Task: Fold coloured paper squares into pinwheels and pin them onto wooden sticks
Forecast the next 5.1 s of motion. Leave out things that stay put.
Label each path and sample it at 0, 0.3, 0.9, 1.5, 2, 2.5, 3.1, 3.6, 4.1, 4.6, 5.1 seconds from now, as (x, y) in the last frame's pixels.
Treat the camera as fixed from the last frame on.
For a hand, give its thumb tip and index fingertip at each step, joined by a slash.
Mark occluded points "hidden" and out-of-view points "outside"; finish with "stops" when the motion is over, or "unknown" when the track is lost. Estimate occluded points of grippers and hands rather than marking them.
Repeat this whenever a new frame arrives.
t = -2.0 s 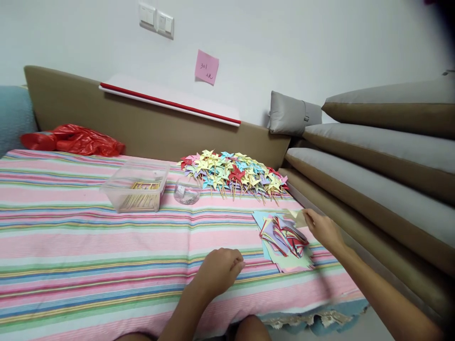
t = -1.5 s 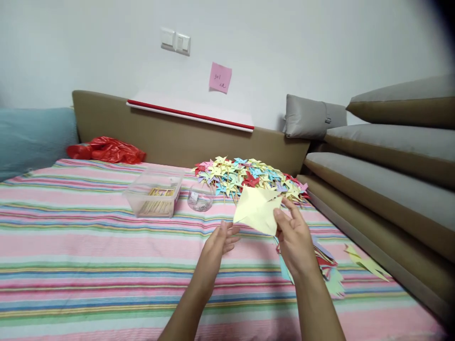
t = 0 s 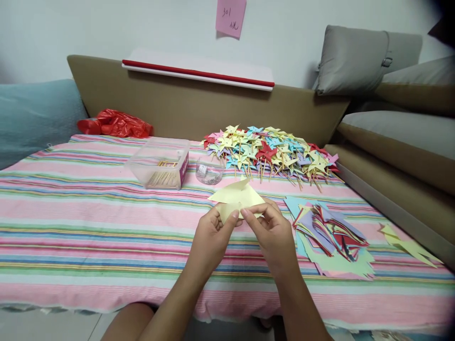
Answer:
yellow paper pinwheel: (237, 199) (236, 200) (247, 215) (251, 203) (243, 203) (225, 197) (235, 198) (240, 200) (243, 201) (237, 199) (248, 219)
left hand: (243, 210)/(243, 208) (241, 212)/(242, 210) (246, 220)/(244, 208) (248, 211)/(246, 211) (239, 206)/(238, 212) (224, 200)/(223, 206) (234, 205)/(229, 210) (238, 208)/(234, 214) (241, 210)/(238, 208) (237, 206)/(234, 214) (244, 221)/(239, 229)
right hand: (244, 210)/(245, 213) (243, 210)/(246, 216) (247, 216)/(242, 211) (252, 204)/(249, 196) (248, 205)/(245, 198) (236, 219)/(234, 215) (251, 207)/(241, 209) (243, 209)/(244, 213) (245, 208)/(245, 212) (254, 205)/(261, 206) (248, 222)/(244, 216)

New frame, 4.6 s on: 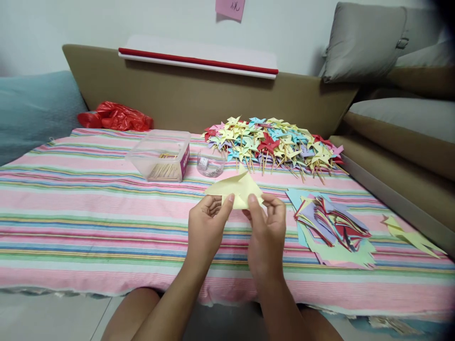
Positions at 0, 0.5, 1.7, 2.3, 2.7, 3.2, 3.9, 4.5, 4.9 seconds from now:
yellow paper pinwheel: (237, 189) (248, 209) (221, 188) (236, 191) (239, 192) (236, 193) (248, 213) (245, 198) (226, 194)
left hand: (237, 196)/(233, 205) (243, 211)/(238, 219) (218, 187)/(218, 193) (233, 196)/(227, 207) (238, 197)/(232, 206) (233, 195)/(230, 206) (244, 210)/(245, 212) (246, 201)/(241, 207) (225, 191)/(227, 195)
right hand: (254, 195)/(261, 197) (248, 211)/(244, 206) (239, 208)/(247, 191) (242, 202)/(240, 205) (240, 201)/(240, 207) (268, 193)/(270, 193) (247, 209)/(246, 203) (246, 200)/(242, 199) (248, 211)/(263, 186)

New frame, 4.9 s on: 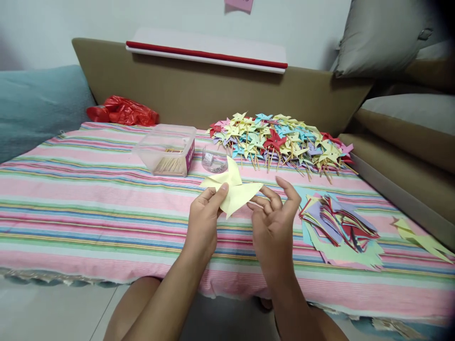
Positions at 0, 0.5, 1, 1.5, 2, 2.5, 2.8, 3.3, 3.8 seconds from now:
yellow paper pinwheel: (232, 188) (237, 186) (242, 188) (244, 186) (207, 128) (153, 155) (144, 158) (141, 157) (139, 157)
left hand: (231, 185)/(232, 189) (239, 189)/(231, 203) (244, 192)/(236, 206) (244, 192)/(235, 206) (208, 127)/(207, 139) (151, 155)/(154, 164) (142, 158)/(142, 172) (139, 158)/(137, 175) (138, 156)/(140, 172)
right hand: (253, 205)/(269, 181) (247, 199)/(246, 203) (249, 197)/(249, 203) (246, 199)/(247, 204) (228, 148)/(229, 140) (213, 153)/(214, 157) (210, 169)/(211, 168) (211, 169)/(214, 167) unknown

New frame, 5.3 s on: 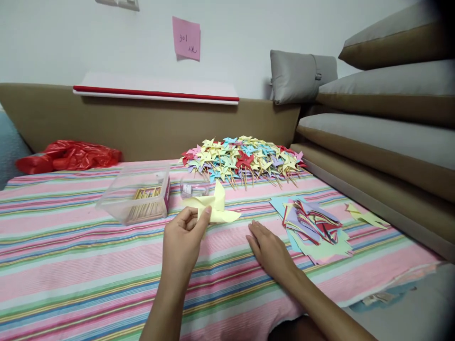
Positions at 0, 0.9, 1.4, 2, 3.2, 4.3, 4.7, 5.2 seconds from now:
yellow paper pinwheel: (213, 207) (220, 216) (227, 217) (227, 218) (231, 219) (241, 251) stops
left hand: (212, 209)/(209, 219) (220, 221)/(216, 236) (223, 224)/(221, 238) (222, 226)/(227, 231) (228, 230)/(233, 225) (229, 253)/(238, 240) (232, 252)/(237, 240) (233, 256)/(237, 239)
right hand: (251, 236)/(248, 227) (231, 228)/(225, 231) (233, 226)/(227, 228) (231, 226)/(227, 228) (234, 222)/(246, 207) (245, 239)/(243, 238) stops

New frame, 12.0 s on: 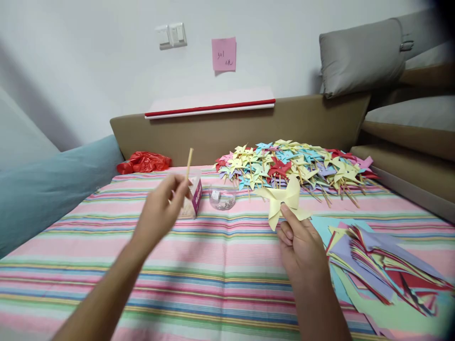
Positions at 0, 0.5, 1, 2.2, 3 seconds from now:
yellow paper pinwheel: (283, 201) (278, 207) (241, 257) (242, 268) (209, 206)
wooden stick: (188, 169) (223, 220) (236, 236) (235, 249) (213, 247)
left hand: (191, 182)/(190, 192) (225, 233)/(233, 236) (219, 251)/(234, 252) (214, 259)/(228, 261) (215, 236)/(223, 246)
right hand: (278, 206)/(286, 211) (274, 216)/(276, 217) (239, 249)/(245, 251) (243, 253)/(244, 256) (250, 220)/(239, 220)

